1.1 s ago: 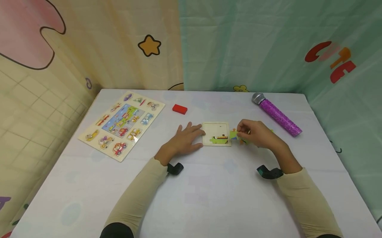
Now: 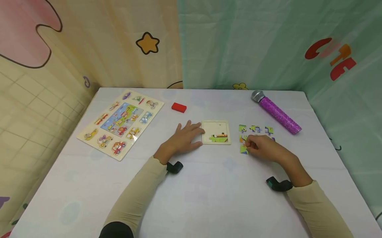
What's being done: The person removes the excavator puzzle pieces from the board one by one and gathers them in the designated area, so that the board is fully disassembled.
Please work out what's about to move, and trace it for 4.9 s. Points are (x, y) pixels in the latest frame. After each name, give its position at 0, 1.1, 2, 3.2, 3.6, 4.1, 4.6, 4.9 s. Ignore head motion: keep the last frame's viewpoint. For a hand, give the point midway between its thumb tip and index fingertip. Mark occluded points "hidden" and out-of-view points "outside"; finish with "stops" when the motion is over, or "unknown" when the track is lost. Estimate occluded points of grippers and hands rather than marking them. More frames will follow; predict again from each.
green edge puzzle piece: (215, 138) (215, 138) (214, 138) (220, 133) (247, 138) (259, 152) stops
right hand: (247, 150) (221, 139) (217, 140) (222, 133) (251, 139) (266, 154) (265, 155) (257, 147)

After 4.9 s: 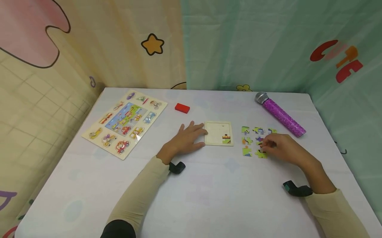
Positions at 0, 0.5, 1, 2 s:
green and red corner puzzle piece: (226, 139) (226, 138) (226, 139) (278, 155)
right hand: (260, 149) (225, 139) (227, 138) (278, 152)

